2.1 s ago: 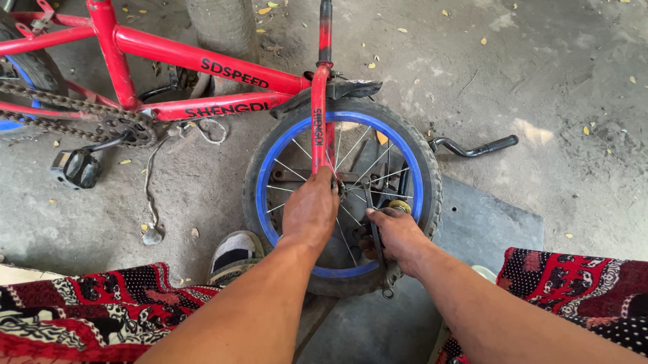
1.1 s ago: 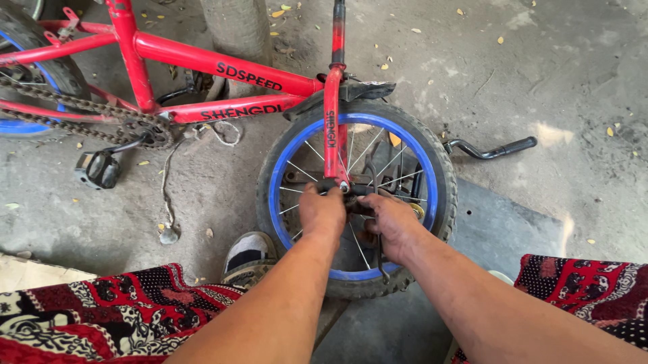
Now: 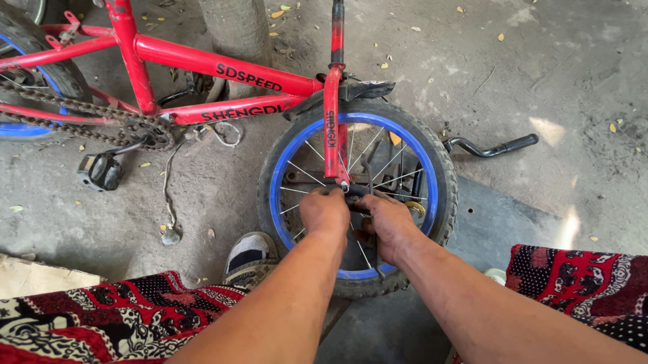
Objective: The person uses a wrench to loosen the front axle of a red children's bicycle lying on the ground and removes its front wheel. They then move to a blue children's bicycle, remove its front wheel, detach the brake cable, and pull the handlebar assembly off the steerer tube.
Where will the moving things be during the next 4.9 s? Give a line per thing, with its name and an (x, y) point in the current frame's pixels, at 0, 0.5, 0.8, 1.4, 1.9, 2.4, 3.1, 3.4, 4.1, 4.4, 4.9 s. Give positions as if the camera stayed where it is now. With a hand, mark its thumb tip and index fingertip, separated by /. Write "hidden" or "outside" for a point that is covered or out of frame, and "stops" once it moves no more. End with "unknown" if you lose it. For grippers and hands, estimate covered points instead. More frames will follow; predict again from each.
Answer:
long metal wrench: (375, 224) (372, 222) (371, 225) (382, 239) (375, 253) (379, 246) (380, 243) (381, 244) (378, 229) stops
left hand: (339, 191)/(338, 193) (335, 192)/(333, 194) (340, 191)/(338, 194) (345, 161)/(341, 174) (349, 154)/(347, 167) (339, 159)/(336, 176) (346, 163)/(346, 186) (336, 163)/(342, 188) (342, 193)/(335, 191) (347, 200)/(342, 196) (347, 197)/(336, 193)
right hand: (360, 200)/(354, 196) (357, 205)/(353, 199) (359, 203)/(352, 197) (357, 212)/(359, 215) (357, 226)/(355, 240) (358, 217)/(360, 222) (358, 214)/(357, 221) (356, 214)/(355, 224) (364, 205)/(361, 198) (363, 207)/(361, 198) (361, 201)/(363, 197)

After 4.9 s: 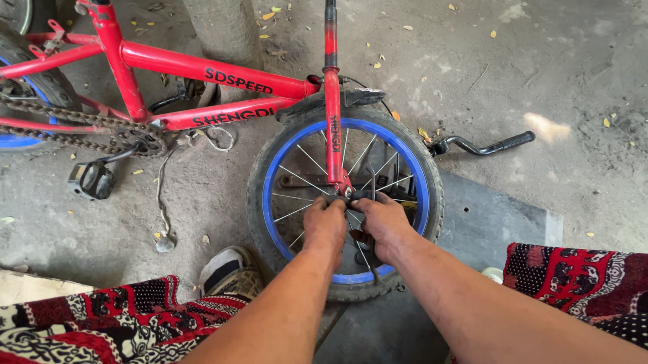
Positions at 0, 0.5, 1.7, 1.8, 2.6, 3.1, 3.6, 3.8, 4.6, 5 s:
bicycle front wheel with blue rim: (345, 198) (345, 198) (345, 198) (345, 198) (345, 198) (345, 198) (344, 196) (341, 196) (357, 216) (389, 228)
long metal wrench: (373, 225) (373, 226) (453, 281) (462, 296) (431, 324) stops
left hand: (341, 199)/(330, 194) (352, 194)/(343, 195) (409, 235)/(419, 245) (416, 253)/(423, 265) (398, 259)/(404, 271) (334, 187)/(329, 194) (339, 154)/(331, 160) (341, 153)/(338, 161) (329, 136)/(337, 151) (329, 130)/(336, 146)
right hand: (355, 203)/(357, 198) (360, 206)/(356, 197) (432, 243)/(431, 249) (439, 267)/(435, 266) (425, 291)/(421, 293) (372, 222)/(369, 218) (343, 211)/(349, 204) (338, 210)/(345, 210) (353, 232)/(360, 230) (396, 234)/(401, 241)

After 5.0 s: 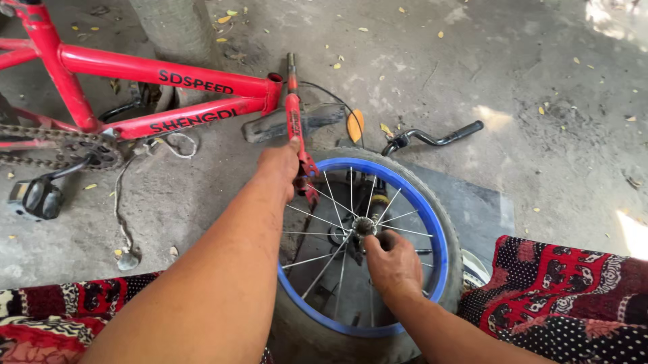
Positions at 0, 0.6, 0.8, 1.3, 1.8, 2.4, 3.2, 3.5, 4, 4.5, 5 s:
bicycle front wheel with blue rim: (363, 233) (398, 244) (407, 238) (369, 167) (369, 181) (345, 174) (346, 175) (346, 174) (342, 172) (341, 171) (348, 172)
red bicycle fork with black fender: (294, 121) (291, 130) (304, 135) (308, 146) stops
left hand: (298, 138)/(306, 154) (280, 156)/(276, 166) (294, 166)/(300, 188) (347, 161)/(360, 171) (331, 174)/(332, 177) (311, 167)/(315, 174) (313, 167)/(317, 171) (314, 167)/(318, 171) (310, 167)/(314, 171) stops
right hand: (370, 238)/(375, 244) (420, 231)/(423, 236) (440, 225)/(438, 232) (422, 172)/(413, 192) (386, 181)/(368, 196) (369, 175)/(359, 179) (373, 173)/(362, 177) (375, 171)/(368, 190) (372, 174)/(366, 188) (372, 172)/(362, 186) (367, 169)/(359, 183)

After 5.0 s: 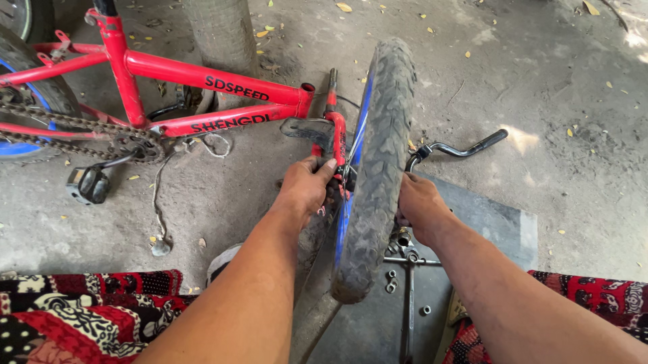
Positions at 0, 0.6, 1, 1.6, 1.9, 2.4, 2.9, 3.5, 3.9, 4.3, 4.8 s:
bicycle front wheel with blue rim: (372, 172) (359, 159) (373, 148) (379, 152) (376, 160) (379, 177) (386, 183) (379, 176) (375, 181) (365, 171) (355, 175)
left hand: (335, 161)/(339, 170) (329, 133)/(368, 163) (310, 96)/(321, 118) (350, 149)/(363, 158) (363, 146)/(372, 149) (356, 172)/(364, 175) (329, 124)/(351, 157) (270, 117)/(288, 153) (248, 129)/(270, 154) (255, 102)/(259, 124) (275, 103)/(238, 116)
right hand: (390, 169)/(382, 183) (398, 157)/(389, 170) (420, 144)/(407, 158) (418, 159)/(410, 172) (417, 160)/(411, 174) (418, 172)/(411, 189) (418, 188)/(410, 193) (404, 193)/(395, 194) (396, 194)/(385, 191) (380, 194)/(369, 196) (371, 197)/(358, 205)

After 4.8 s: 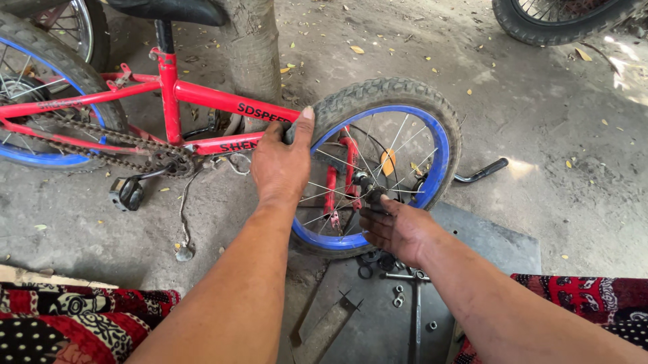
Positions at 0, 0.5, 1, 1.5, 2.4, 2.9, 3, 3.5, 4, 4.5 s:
bicycle front wheel with blue rim: (371, 174) (370, 175) (370, 175) (370, 176) (323, 168) (286, 191) (280, 190) (249, 173) (249, 128) (257, 122)
left hand: (311, 112)/(279, 125) (314, 114)/(278, 125) (312, 114)/(281, 126) (316, 115)/(277, 123) (267, 115)/(244, 90) (244, 112)/(222, 104) (235, 112)/(210, 105) (189, 83)/(162, 81) (193, 115)/(178, 120) (251, 143)/(254, 148)
right hand: (384, 196)/(372, 204) (380, 200)/(376, 205) (382, 200)/(375, 206) (384, 197)/(374, 208) (431, 169)/(429, 176) (376, 158)/(385, 163) (368, 153)/(374, 161) (335, 124)/(344, 136) (322, 96)/(334, 98) (333, 99)/(339, 92)

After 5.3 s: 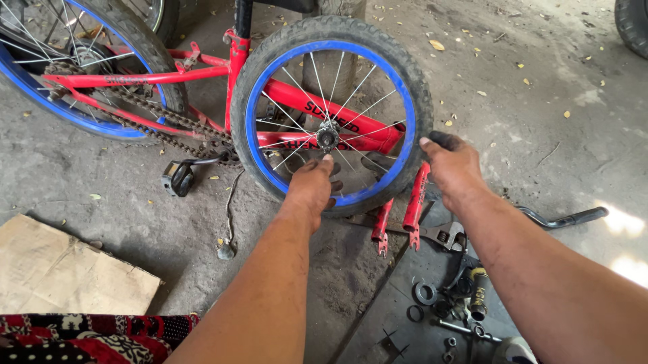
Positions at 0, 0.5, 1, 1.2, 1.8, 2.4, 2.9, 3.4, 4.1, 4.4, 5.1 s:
bicycle front wheel with blue rim: (329, 126) (330, 130) (332, 128) (335, 126) (334, 123) (321, 135) (326, 144) (359, 214) (392, 234) (385, 230) (362, 206)
left hand: (329, 158)/(326, 161) (325, 160)/(336, 172) (332, 153)/(328, 156) (336, 152)/(332, 152) (330, 140)/(322, 142) (305, 141)/(319, 149) (295, 149)/(311, 159) (331, 201)/(342, 220) (363, 210)/(370, 237) (361, 205)/(355, 217) (340, 73)/(350, 124)
right hand: (422, 141)/(426, 137) (420, 162)/(409, 182) (402, 186)/(402, 186) (402, 186)/(401, 187) (408, 185)/(405, 187) (420, 196)/(418, 199) (437, 240)/(427, 239) (463, 340)/(463, 346) (455, 357)/(480, 348) (465, 357)/(466, 353) (372, 219)/(360, 215)

